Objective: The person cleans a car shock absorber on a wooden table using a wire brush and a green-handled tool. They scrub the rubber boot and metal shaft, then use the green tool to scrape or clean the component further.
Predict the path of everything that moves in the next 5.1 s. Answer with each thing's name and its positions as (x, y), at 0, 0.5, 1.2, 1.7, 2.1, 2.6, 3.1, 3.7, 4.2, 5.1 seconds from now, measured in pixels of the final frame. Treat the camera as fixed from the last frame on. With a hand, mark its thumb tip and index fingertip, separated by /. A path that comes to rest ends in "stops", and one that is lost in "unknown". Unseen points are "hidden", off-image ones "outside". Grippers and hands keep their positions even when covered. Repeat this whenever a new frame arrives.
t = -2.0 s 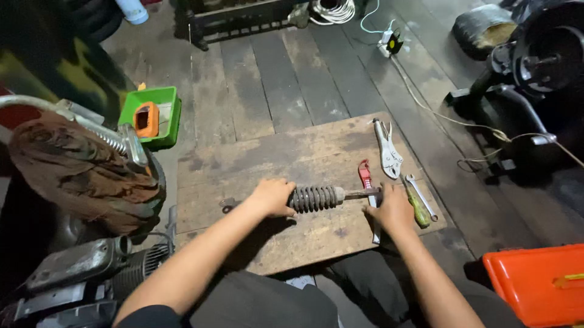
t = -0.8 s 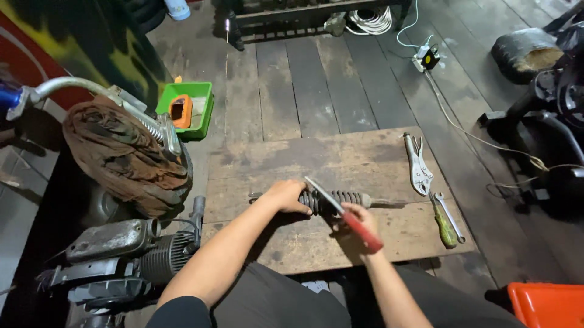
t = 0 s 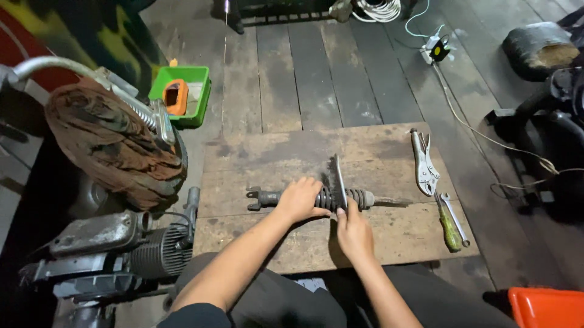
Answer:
red-handled wire brush: (343, 202) (341, 208) (357, 208) (360, 208) (421, 186) (405, 184) stops
green-handled screwdriver: (447, 224) (447, 224) (447, 224) (447, 224) (447, 224) (447, 224) (447, 224) (447, 224) (447, 224) (390, 219)
left hand: (329, 215)/(317, 190) (327, 215)/(316, 189) (328, 214)/(317, 187) (327, 211)/(318, 185) (326, 214)/(318, 189) (323, 212)/(315, 187) (341, 220)/(342, 192) (338, 221)/(340, 194) (341, 218)/(338, 194) (346, 212)/(337, 192)
right hand: (341, 212)/(346, 200) (339, 216)/(345, 219) (355, 215)/(353, 216) (356, 217)/(357, 218) (414, 190)/(422, 199) (378, 205)/(379, 195) (374, 217)/(373, 216) (373, 218)/(372, 212) (377, 211)/(374, 205) (378, 226)/(382, 217)

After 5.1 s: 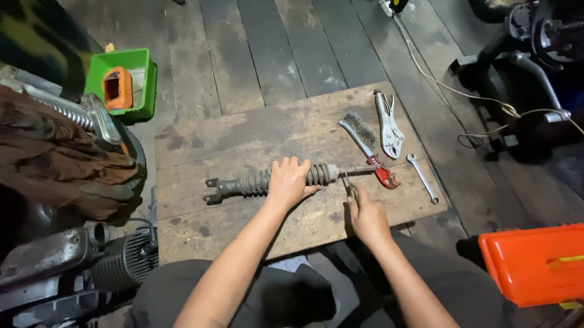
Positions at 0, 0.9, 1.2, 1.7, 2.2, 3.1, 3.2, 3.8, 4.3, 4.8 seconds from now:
green-handled screwdriver: (352, 196) (351, 195) (347, 190) (349, 191) (365, 184) (352, 193) (351, 193) (349, 190) (342, 193) (346, 192)
right hand: (348, 200)/(352, 190) (352, 198)/(350, 188) (347, 195)/(345, 183) (351, 199)/(345, 184) (370, 187)/(360, 181) (354, 199)/(349, 188) (352, 196)/(349, 185) (353, 193)/(347, 181) (344, 195)/(340, 183) (348, 195)/(344, 183)

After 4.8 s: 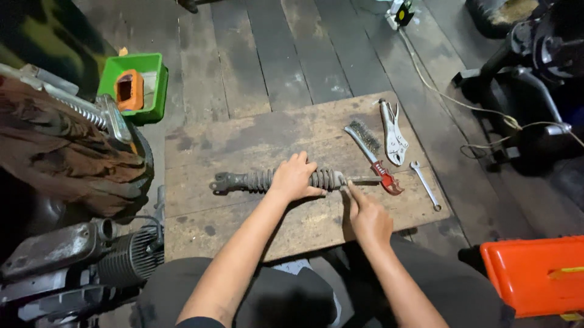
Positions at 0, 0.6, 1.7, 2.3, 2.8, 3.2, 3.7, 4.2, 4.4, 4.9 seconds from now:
right hand: (352, 199)/(348, 188) (350, 206)/(346, 195) (347, 207)/(344, 197) (349, 205)/(345, 192) (347, 204)/(345, 193) (350, 208)/(346, 197) (349, 211)/(346, 202) (348, 207)/(345, 194) (342, 196)/(340, 183) (345, 204)/(340, 190)

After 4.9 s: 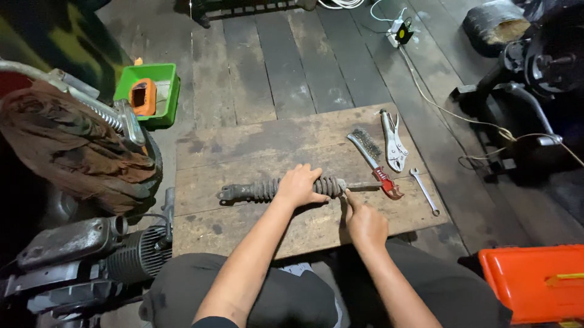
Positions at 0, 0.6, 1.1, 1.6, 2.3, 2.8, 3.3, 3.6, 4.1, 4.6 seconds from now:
shock absorber with coil spring: (299, 189) (300, 190) (301, 194) (301, 197) (303, 199) stops
green-handled screwdriver: (349, 200) (346, 197) (347, 198) (348, 201) (346, 205) (344, 205) (344, 207) (344, 206) (344, 207) (347, 219)
left hand: (328, 201)/(316, 179) (328, 203)/(317, 180) (325, 208)/(316, 187) (325, 207)/(315, 191) (337, 209)/(320, 188) (335, 214)/(321, 193) stops
right hand: (348, 207)/(343, 194) (351, 200)/(344, 188) (354, 201)/(348, 194) (357, 204)/(356, 214) (354, 212)/(349, 208) (355, 223)/(348, 201) (349, 215)/(348, 209) (351, 216)/(349, 211) (347, 213)/(349, 212) (359, 202)/(337, 208)

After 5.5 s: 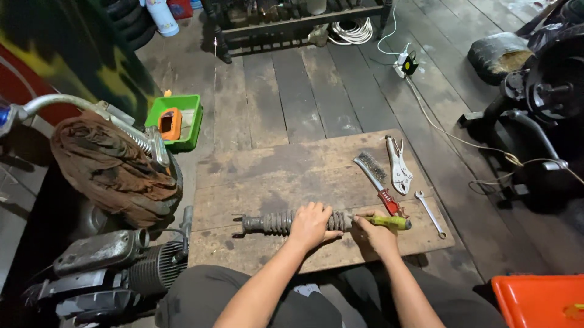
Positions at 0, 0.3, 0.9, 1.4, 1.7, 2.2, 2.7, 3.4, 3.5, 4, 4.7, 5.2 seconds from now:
green-handled screwdriver: (383, 221) (375, 217) (378, 216) (381, 212) (381, 211) (367, 189) (375, 191) (375, 190) (377, 192) (377, 195) (373, 202) (378, 201)
left hand: (339, 237)/(327, 215) (339, 237)/(326, 216) (339, 237)/(326, 217) (339, 235)/(325, 215) (340, 236)/(327, 214) (341, 229)/(326, 212) (341, 225)/(325, 206) stops
right hand: (356, 222)/(358, 218) (350, 216)/(352, 212) (353, 215)/(356, 212) (354, 216)/(358, 213) (355, 214)/(358, 213) (351, 201)/(353, 202) (353, 201)/(355, 199) (353, 203)/(358, 202) (354, 202)/(359, 202) (353, 207)/(358, 206) (352, 207)/(357, 209) (354, 203)/(359, 206)

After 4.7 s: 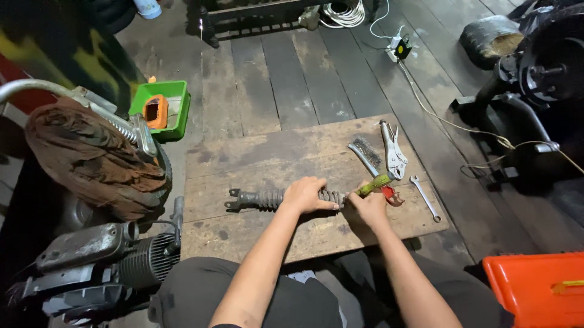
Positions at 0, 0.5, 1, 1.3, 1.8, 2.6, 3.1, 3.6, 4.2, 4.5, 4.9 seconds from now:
green-handled screwdriver: (370, 188) (374, 187) (372, 184) (370, 186) (379, 204) (378, 211) (381, 211) (379, 219) (394, 190) (350, 221) (356, 206)
left hand: (338, 209)/(322, 192) (339, 210)/(321, 192) (338, 211)/(321, 193) (339, 216)/(323, 193) (340, 218)/(325, 192) (344, 216)/(329, 195) (342, 217)/(331, 196) (341, 222)/(330, 199) (340, 231)/(328, 192) (314, 223)/(307, 198) (320, 215)/(312, 193)
right hand: (348, 193)/(353, 195) (350, 189)/(355, 192) (348, 188)/(354, 190) (348, 191)/(354, 194) (356, 203)/(354, 206) (343, 202)/(360, 213) (344, 197)/(357, 209) (350, 203)/(356, 215) (369, 180)/(372, 175) (336, 218)/(343, 198) (342, 209)/(354, 194)

